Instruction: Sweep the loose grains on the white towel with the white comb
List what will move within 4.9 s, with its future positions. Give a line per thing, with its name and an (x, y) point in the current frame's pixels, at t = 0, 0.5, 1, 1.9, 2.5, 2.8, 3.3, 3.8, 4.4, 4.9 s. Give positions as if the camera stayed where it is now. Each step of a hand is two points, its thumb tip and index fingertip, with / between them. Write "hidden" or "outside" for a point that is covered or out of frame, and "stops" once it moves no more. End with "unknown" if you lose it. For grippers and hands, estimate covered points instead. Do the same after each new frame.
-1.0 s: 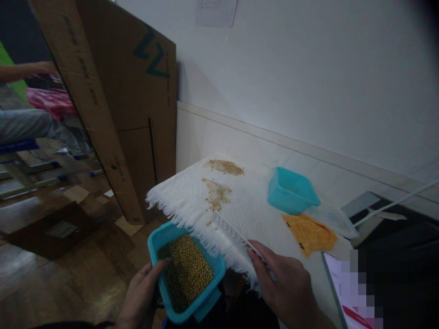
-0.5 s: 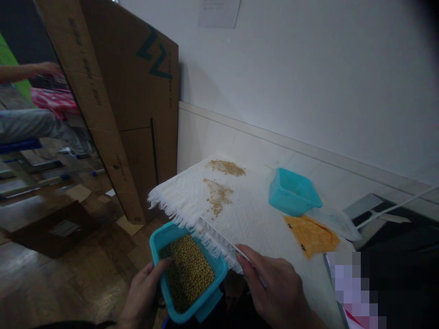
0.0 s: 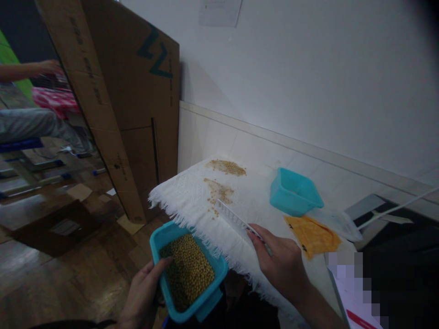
white comb: (237, 224) (233, 230) (218, 241) (230, 211) (226, 214) (224, 217) (234, 215) (235, 214) (230, 216) (229, 218)
right hand: (255, 230)/(245, 228) (254, 239)/(244, 235) (246, 253)/(233, 246) (245, 218)/(236, 216) (242, 218)/(233, 218) (240, 221)/(231, 221) (250, 223)/(241, 221) (251, 218)/(243, 218) (248, 219)/(240, 219) (248, 222)/(240, 222)

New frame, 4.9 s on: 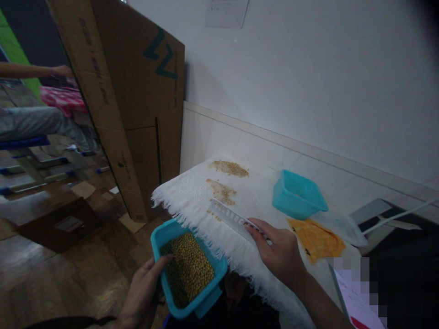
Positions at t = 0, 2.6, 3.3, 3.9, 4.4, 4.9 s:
white comb: (232, 219) (239, 232) (233, 223) (231, 223) (231, 226) (229, 231)
right hand: (252, 224)/(243, 224) (259, 236)/(248, 236) (250, 232)/(241, 226) (247, 229)/(239, 226) (251, 231)/(241, 230) (250, 235)/(239, 234)

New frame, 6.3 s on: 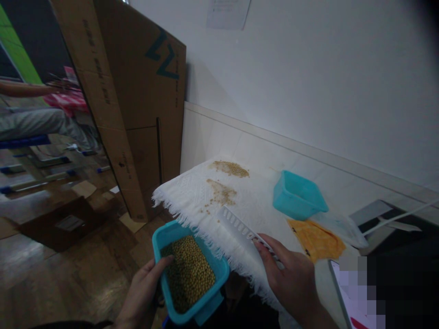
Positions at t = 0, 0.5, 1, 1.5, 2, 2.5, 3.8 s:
white comb: (243, 232) (229, 239) (225, 211) (218, 214) (229, 206) (230, 225) (232, 201)
teal plastic container of beans: (191, 271) (190, 271) (187, 265) (182, 258) stops
left hand: (179, 258)/(173, 263) (179, 259)/(173, 267) (177, 252)/(171, 258) (172, 248)/(168, 250) (172, 247)/(167, 251) (173, 247)/(168, 251) (172, 247)/(165, 253)
right hand: (262, 240)/(252, 239) (251, 248)/(240, 246) (240, 218)/(232, 217) (235, 219)/(226, 220) (244, 219)/(240, 215) (244, 235)/(237, 234) (240, 201)/(236, 199)

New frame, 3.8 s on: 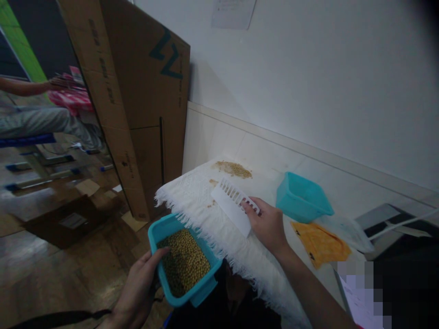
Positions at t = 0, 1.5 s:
white comb: (235, 203) (210, 227)
right hand: (244, 203)/(240, 201) (229, 231)/(217, 230)

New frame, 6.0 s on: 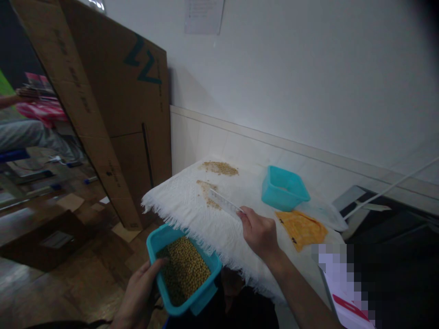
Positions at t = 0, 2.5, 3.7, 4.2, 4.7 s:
white comb: (226, 205) (214, 210) (210, 225) (209, 238) (228, 208)
right hand: (242, 211)/(238, 211) (230, 213)/(225, 212) (227, 227)/(221, 225) (229, 238)/(222, 236) (244, 218)/(242, 215)

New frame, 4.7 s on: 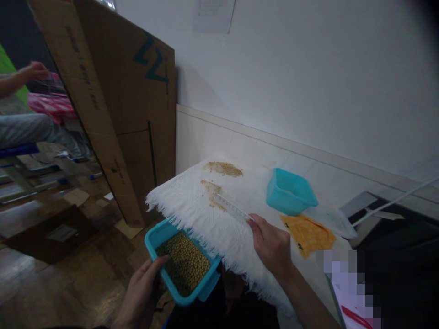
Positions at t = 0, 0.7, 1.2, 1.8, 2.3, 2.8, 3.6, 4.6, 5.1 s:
right hand: (251, 221)/(247, 217) (250, 220)/(245, 217) (249, 220)/(244, 217) (249, 219)/(244, 217) (246, 224)/(242, 221) (246, 220)/(241, 218) (250, 224)/(244, 222) (252, 214)/(246, 215) (246, 213)/(242, 216)

